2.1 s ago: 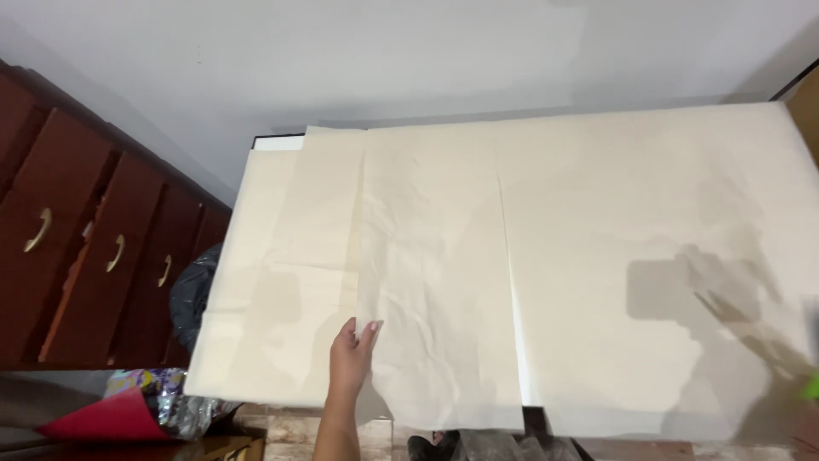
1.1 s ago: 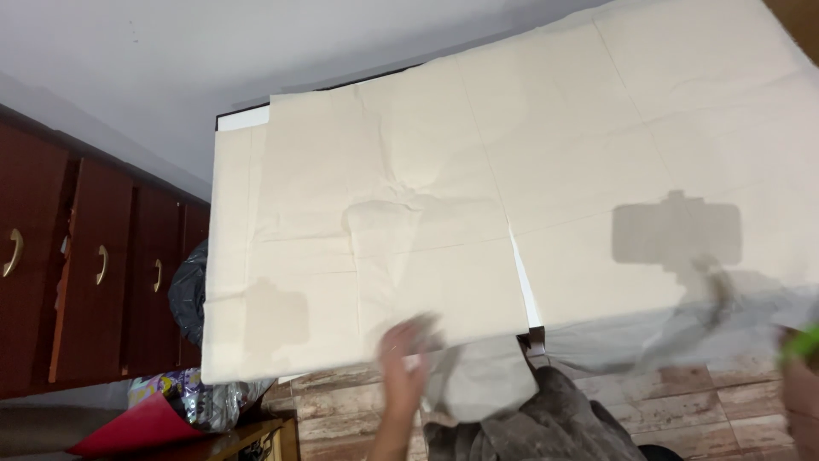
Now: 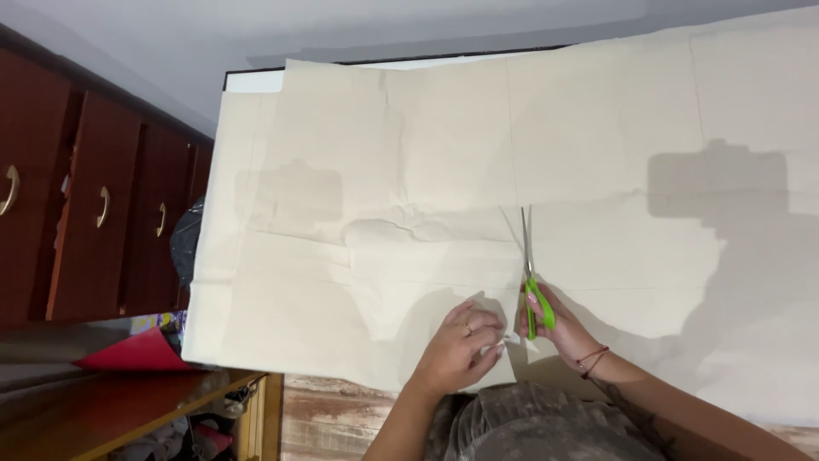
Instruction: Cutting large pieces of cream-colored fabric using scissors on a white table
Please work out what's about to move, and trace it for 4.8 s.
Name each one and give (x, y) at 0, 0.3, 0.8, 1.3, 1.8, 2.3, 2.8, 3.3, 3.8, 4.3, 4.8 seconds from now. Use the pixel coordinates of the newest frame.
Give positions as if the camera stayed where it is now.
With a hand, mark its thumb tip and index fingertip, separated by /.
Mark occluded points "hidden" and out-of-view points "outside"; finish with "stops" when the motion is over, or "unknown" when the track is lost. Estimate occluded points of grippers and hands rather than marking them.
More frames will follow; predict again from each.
green-handled scissors: (531, 282) (529, 282) (523, 282) (523, 274) (522, 254) (529, 238) (530, 233) (528, 215) (522, 191) (520, 185) (521, 169)
large cream fabric sheet: (646, 224) (606, 202) stops
left hand: (502, 348)/(500, 345) (484, 270)/(476, 242) (455, 261)/(437, 229) stops
right hand: (527, 298)/(517, 298) (523, 296)/(516, 288) (513, 299)/(511, 304) (513, 289)/(511, 298) (514, 269)/(516, 283) (526, 252)/(527, 250) (525, 247)/(526, 247) (523, 226)/(522, 234) (518, 198)/(519, 211) (514, 192)/(515, 210) (513, 174)/(516, 193)

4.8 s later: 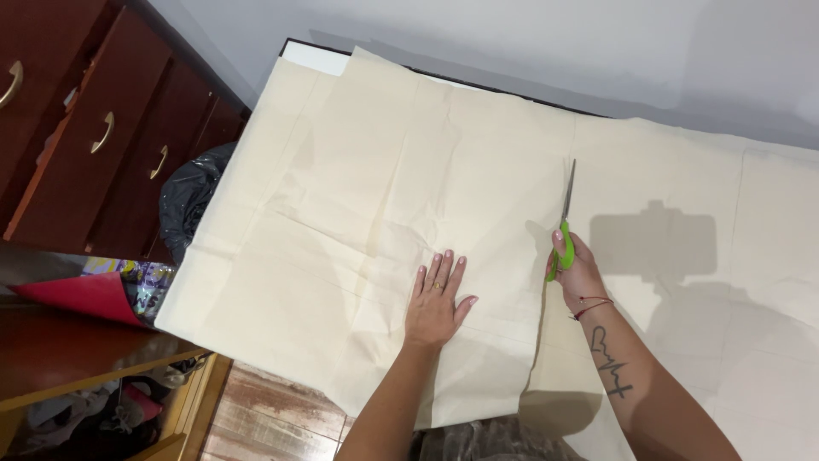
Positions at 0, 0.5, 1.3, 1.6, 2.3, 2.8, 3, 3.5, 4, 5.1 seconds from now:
green-handled scissors: (564, 225) (573, 200) (577, 178) (576, 176) (584, 154) (583, 150) (591, 135) (593, 133) (561, 257) (581, 312)
large cream fabric sheet: (678, 279) (678, 279) (678, 279) (678, 279) (678, 279) (678, 279) (678, 279) (678, 279) (678, 279) (718, 375)
narrow cream fabric piece: hidden hidden hidden hidden hidden hidden hidden (471, 239) (469, 255) (336, 244)
left hand: (476, 299)/(463, 259) (476, 300)/(463, 261) (476, 304)/(462, 264) (476, 305)/(462, 265) (478, 305)/(461, 265) (479, 303)/(461, 263) (480, 305)/(461, 263) (478, 306)/(460, 265) (372, 301)/(359, 285) (206, 228)/(204, 229)
right hand: (556, 228)/(551, 246) (567, 199)/(558, 213) (574, 177)/(561, 191) (570, 179)/(563, 200) (581, 151)/(570, 170) (574, 152)/(569, 174) (584, 134)/(574, 150) (581, 137)/(575, 146) (544, 285)/(552, 264) (566, 327)/(590, 312)

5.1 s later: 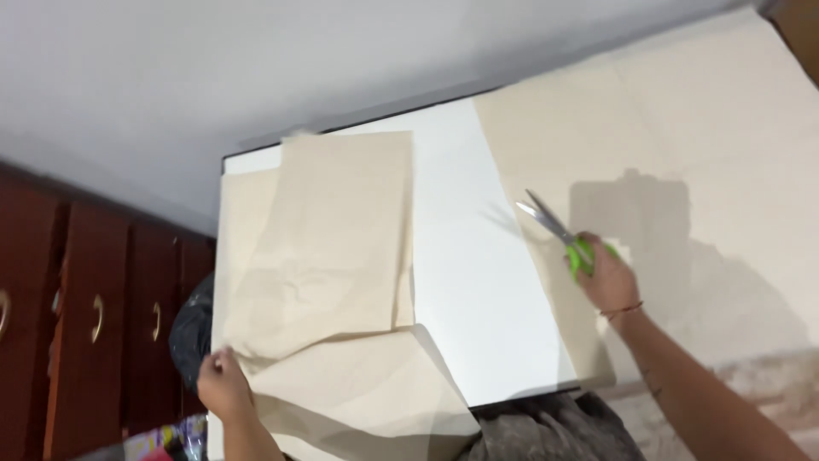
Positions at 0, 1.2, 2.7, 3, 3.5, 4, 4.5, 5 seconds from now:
green-handled scissors: (569, 241) (710, 276) (721, 398) (714, 460) (702, 457) (700, 447) (709, 451) (710, 445)
large cream fabric sheet: (672, 211) (574, 229) (587, 235) (587, 235) (587, 235) (587, 235) (588, 237) (600, 244)
narrow cream fabric piece: (343, 301) (333, 280) stops
left hand: (225, 347)/(224, 350) (399, 358)/(388, 328) (608, 386)/(606, 342) (607, 382)/(601, 344) (609, 382)/(601, 344) (621, 380)/(616, 350) (626, 381)/(621, 358) (634, 383)/(639, 385)
right hand: (564, 259)/(576, 237) (704, 303)/(719, 274) (736, 423)/(705, 394) outside outside outside/(682, 450) outside/(690, 458) outside/(688, 447)

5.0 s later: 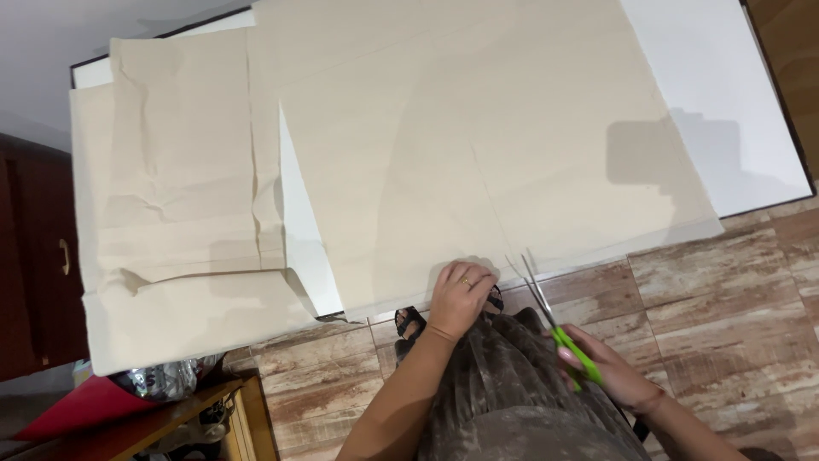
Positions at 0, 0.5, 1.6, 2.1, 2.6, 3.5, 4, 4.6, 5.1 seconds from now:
green-handled scissors: (557, 329) (537, 311) (533, 299) (533, 298) (526, 280) (514, 254) (514, 255) (513, 228) (506, 204)
large cream fabric sheet: (476, 143) (475, 146) (474, 146) (474, 145) (474, 144) (465, 142) (464, 144) (460, 133) (463, 132)
left hand: (492, 278)/(495, 280) (489, 279)/(494, 283) (502, 278)/(509, 278) (501, 278)/(509, 278) (502, 281)/(506, 282) (499, 284)/(499, 289) (498, 286)/(495, 295) stops
right hand: (560, 351)/(543, 333) (534, 335)/(522, 320) (529, 320)/(518, 307) (529, 319)/(520, 310) (521, 299)/(511, 293) (506, 265)/(506, 270) (505, 267)/(504, 266) (510, 240)/(511, 239) (497, 220)/(507, 217)

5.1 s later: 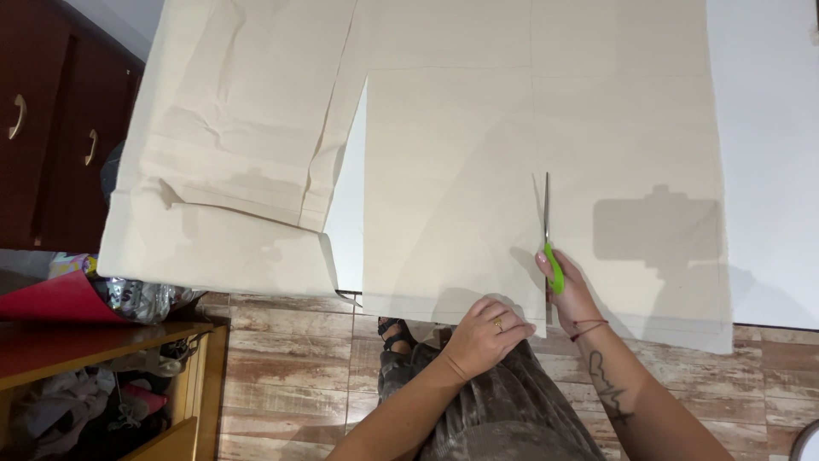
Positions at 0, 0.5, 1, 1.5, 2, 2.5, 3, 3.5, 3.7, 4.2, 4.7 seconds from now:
green-handled scissors: (548, 245) (547, 249) (547, 227) (548, 215) (546, 212) (548, 187) (546, 186) (550, 164) (548, 166) (555, 139) (552, 141)
left hand: (535, 326)/(526, 333) (529, 333)/(530, 337) (525, 338)/(527, 341) (524, 345)/(527, 346) (524, 346)/(525, 348) (521, 351)/(524, 354) (520, 355)/(522, 360) (520, 360)/(521, 362) (519, 361)/(521, 364) (519, 369)/(517, 372) (519, 370)/(519, 372)
right hand: (537, 256)/(542, 257) (535, 258)/(547, 278) (536, 234)/(542, 252) (537, 222)/(543, 238) (534, 221)/(550, 243) (538, 193)/(540, 209) (536, 194)/(534, 202) (540, 169)/(541, 186) (538, 174)/(542, 193) (544, 146)/(543, 161) (539, 149)/(539, 166)

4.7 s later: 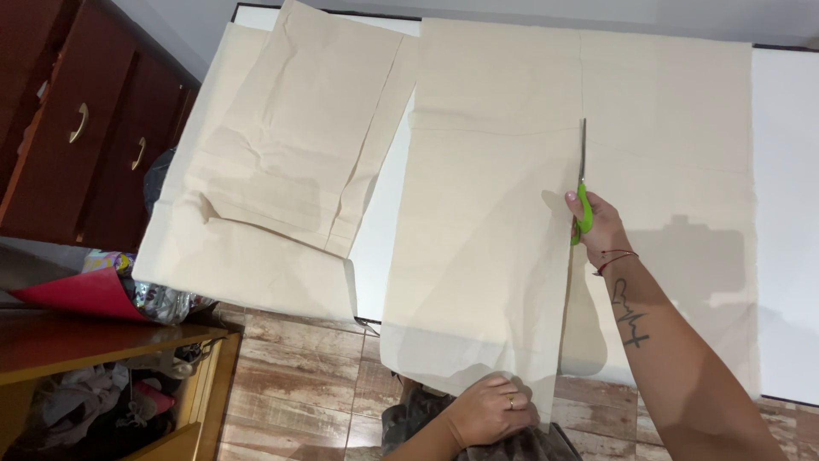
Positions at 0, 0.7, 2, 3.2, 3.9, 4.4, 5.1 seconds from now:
green-handled scissors: (582, 186) (710, 292) (563, 307) (546, 257) (549, 237) (551, 237) (553, 214)
large cream fabric sheet: (578, 202) (565, 202) (559, 204) (552, 174) stops
left hand: (534, 417)/(533, 419) (449, 275)/(434, 238) (519, 304)/(514, 294) (439, 228)/(421, 197) stops
right hand: (569, 192)/(567, 208) (701, 318)/(718, 292) (568, 315)/(551, 329) (539, 264)/(531, 267) (546, 242)/(536, 247) (544, 243)/(538, 244) (547, 221)/(539, 225)

